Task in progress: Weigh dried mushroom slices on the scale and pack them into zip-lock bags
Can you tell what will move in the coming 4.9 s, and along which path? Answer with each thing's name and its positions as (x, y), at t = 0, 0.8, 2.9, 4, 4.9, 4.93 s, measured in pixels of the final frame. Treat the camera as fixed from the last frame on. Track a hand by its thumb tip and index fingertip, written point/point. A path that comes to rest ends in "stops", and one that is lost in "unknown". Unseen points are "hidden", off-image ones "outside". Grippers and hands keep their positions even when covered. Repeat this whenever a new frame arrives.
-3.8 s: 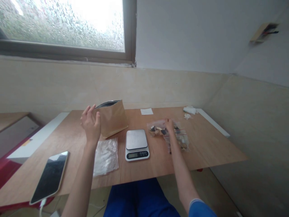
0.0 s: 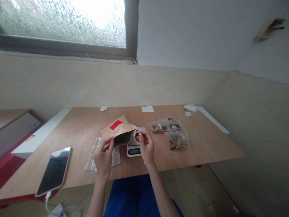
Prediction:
left hand: (114, 140)/(114, 138) (112, 141)/(112, 139) (113, 146)/(112, 144) (107, 140)/(106, 138) (107, 142)/(105, 140) (107, 142)/(106, 140)

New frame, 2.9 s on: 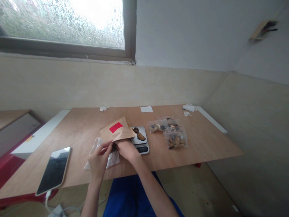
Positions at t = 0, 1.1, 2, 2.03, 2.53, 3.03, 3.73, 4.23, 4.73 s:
left hand: (112, 145)/(111, 143) (106, 140)/(105, 138) (105, 142)/(104, 140) (106, 142)/(105, 140) (106, 142)/(105, 140) (106, 142)/(105, 140) (107, 143)/(106, 141) stops

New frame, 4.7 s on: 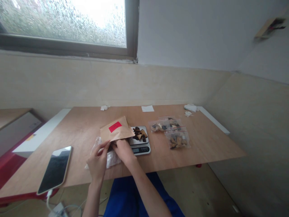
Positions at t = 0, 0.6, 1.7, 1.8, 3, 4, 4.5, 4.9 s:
left hand: (109, 144)/(108, 142) (103, 140)/(102, 139) (105, 142)/(104, 141) (105, 141)/(104, 140) (104, 142)/(103, 141) (106, 142)/(105, 140) (105, 145)/(105, 143) (107, 145)/(107, 144)
right hand: (112, 144)/(109, 143) (133, 139)/(130, 139) (139, 200)/(134, 187) (139, 199)/(133, 187) (148, 133)/(147, 132) (136, 132)/(130, 134) unknown

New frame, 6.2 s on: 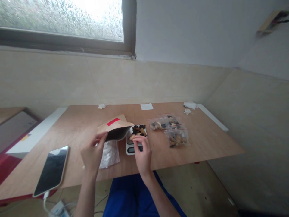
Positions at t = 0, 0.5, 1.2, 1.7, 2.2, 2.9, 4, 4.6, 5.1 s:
brown paper pouch with red label: (115, 127) (110, 118) stops
clear zip-lock bag: hidden hidden hidden hidden (107, 149) (106, 148) (115, 145) (120, 141) (119, 142)
left hand: (106, 135)/(105, 133) (92, 108)/(95, 109) (109, 152)/(106, 150) (115, 148)/(110, 147) (118, 149)/(114, 149) (117, 149)/(115, 152) (108, 144)/(108, 151) (115, 135)/(115, 139) (115, 135)/(115, 138)
right hand: (135, 141)/(132, 142) (140, 140)/(137, 140) (152, 151)/(148, 150) (152, 154)/(147, 152) (145, 158)/(139, 158) (136, 162)/(131, 163) (144, 141)/(142, 140) (137, 137)/(140, 128) (138, 136)/(139, 132)

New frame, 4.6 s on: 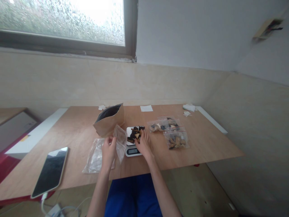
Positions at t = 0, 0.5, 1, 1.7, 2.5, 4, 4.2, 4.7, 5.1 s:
clear zip-lock bag: (120, 143) (119, 143) (121, 144) (122, 143) (125, 146) (125, 146) (123, 145) (117, 144) (118, 144)
handful of dried mushroom slices: (136, 137) (136, 137) (141, 133) (131, 140) (126, 137) (126, 143) (124, 145) (119, 144) (120, 145)
left hand: (115, 136)/(115, 141) (115, 136)/(115, 139) (118, 138)/(117, 142) (123, 139)/(121, 143) (123, 140)/(122, 145) (121, 141)/(121, 146) (119, 140)/(119, 145) (112, 141)/(112, 144) (114, 140)/(113, 145)
right hand: (136, 139)/(140, 130) (138, 138)/(139, 134) (141, 135)/(141, 131) (132, 138)/(133, 139) (132, 136)/(128, 133) (122, 137)/(123, 136) (119, 138)/(121, 139) (128, 136)/(130, 126) (130, 135)/(130, 132)

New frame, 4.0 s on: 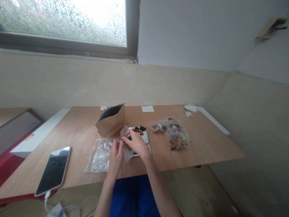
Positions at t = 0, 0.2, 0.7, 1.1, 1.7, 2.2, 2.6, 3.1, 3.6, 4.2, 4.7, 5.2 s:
clear zip-lock bag: (126, 146) (125, 145) (119, 144) (120, 144) (121, 144) (124, 144) (126, 147) (126, 147) (124, 146) (124, 146) (124, 146) (123, 141)
handful of dried mushroom slices: (127, 143) (126, 145) (120, 144) (122, 145) (123, 144) (126, 145) hidden hidden hidden hidden hidden hidden
small bunch of dried mushroom slices: (137, 130) (137, 130) (136, 131) (135, 133) (135, 134) (136, 130) (125, 138) (127, 145) (126, 145) (126, 145) (126, 145) (125, 140)
dark dried mushroom slice: (143, 128) (143, 128) (143, 128) (143, 128) (143, 128) (143, 128) (143, 128) (143, 128) (139, 128) (134, 129) hidden hidden
left hand: (123, 141)/(123, 146) (121, 140)/(121, 145) (114, 141)/(114, 144) (116, 140)/(115, 145) (117, 140)/(116, 144) (120, 141)/(120, 144) (122, 141)/(121, 146) (121, 141)/(120, 147) (120, 142)/(117, 147) (120, 142)/(118, 147) (119, 142)/(117, 147) (117, 141)/(119, 143)
right hand: (124, 137)/(125, 136) (121, 138)/(123, 139) (130, 136)/(132, 126) (132, 135)/(132, 132) (133, 132)/(134, 133) (135, 119)/(133, 124) (121, 130)/(123, 134) (120, 128)/(120, 130) (138, 129)/(137, 124) (136, 127)/(134, 124) (126, 130)/(123, 130) (126, 148)/(130, 133)

